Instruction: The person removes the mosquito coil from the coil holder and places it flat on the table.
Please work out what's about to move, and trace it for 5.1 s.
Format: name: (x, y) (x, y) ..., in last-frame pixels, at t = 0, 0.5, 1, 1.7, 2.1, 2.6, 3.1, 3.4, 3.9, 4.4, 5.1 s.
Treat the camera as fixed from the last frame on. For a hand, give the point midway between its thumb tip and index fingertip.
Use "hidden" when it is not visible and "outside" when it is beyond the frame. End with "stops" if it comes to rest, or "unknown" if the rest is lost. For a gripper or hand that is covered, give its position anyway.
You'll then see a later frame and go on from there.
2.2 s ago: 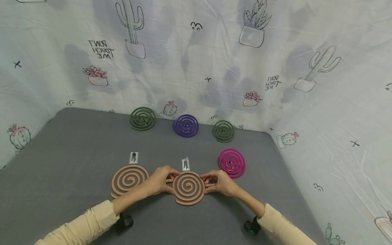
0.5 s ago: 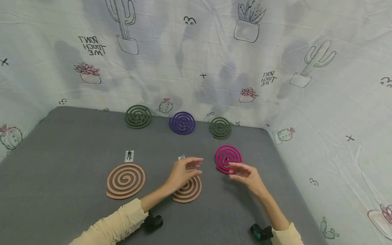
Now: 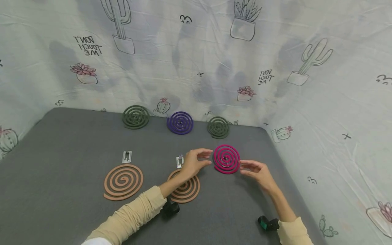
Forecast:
right hand: (238, 169) (244, 164) (241, 161) stops

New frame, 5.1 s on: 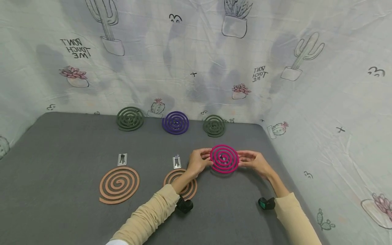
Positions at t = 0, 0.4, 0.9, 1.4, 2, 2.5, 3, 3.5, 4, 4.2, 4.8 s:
pink mosquito coil: (224, 159) (225, 160) (226, 163) (226, 165) (227, 168) (228, 170) (228, 173) (228, 176) (230, 177) (230, 178) (230, 180)
left hand: (211, 158) (211, 159) (213, 162) (213, 165) (214, 168) (214, 171) (215, 173) (215, 176) stops
right hand: (236, 160) (236, 162) (237, 164) (238, 166) (239, 169) (239, 171) (240, 174) (241, 176) (242, 177) (241, 178) (241, 181)

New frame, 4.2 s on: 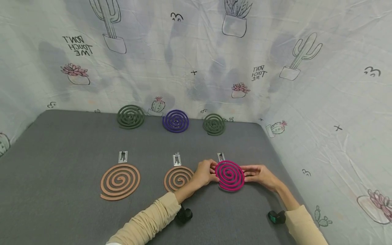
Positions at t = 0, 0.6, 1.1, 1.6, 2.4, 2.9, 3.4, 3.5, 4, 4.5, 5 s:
right hand: (241, 176) (240, 179) (240, 179) (239, 180) (239, 180) (239, 181) (241, 180) (243, 179) (248, 157) (238, 137) (229, 127)

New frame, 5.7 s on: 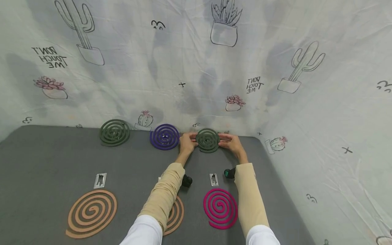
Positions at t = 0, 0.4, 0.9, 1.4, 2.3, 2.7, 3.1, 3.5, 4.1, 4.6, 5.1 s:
dark green mosquito coil: (207, 140) (207, 140) (206, 140) (205, 139) (206, 140) (206, 138) (207, 138) (208, 139) (210, 144) (209, 147) (210, 151)
left hand: (195, 139) (195, 140) (194, 139) (194, 138) (195, 139) (196, 138) (196, 138) (197, 139) (198, 143) (197, 146) (197, 149)
right hand: (217, 140) (216, 141) (216, 140) (216, 141) (217, 141) (218, 141) (219, 141) (221, 141) (223, 146) (222, 148) (222, 151)

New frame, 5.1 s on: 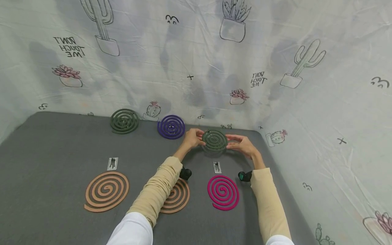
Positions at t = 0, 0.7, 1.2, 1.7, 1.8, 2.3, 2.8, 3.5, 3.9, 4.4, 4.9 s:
dark green mosquito coil: (215, 141) (215, 144) (214, 148) stops
left hand: (202, 140) (204, 143) (202, 146) stops
right hand: (226, 142) (225, 146) (225, 148) (225, 150) (225, 150) stops

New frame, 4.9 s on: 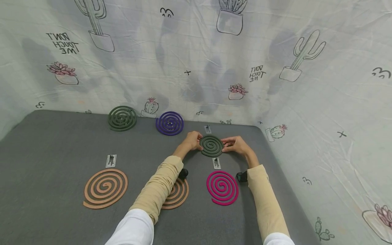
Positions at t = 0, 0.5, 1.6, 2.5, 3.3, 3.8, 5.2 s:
left hand: (201, 143) (200, 144) (200, 139) (169, 123) (156, 123) stops
right hand: (221, 147) (221, 147) (226, 141) (219, 135) (192, 129) (183, 129) (180, 128)

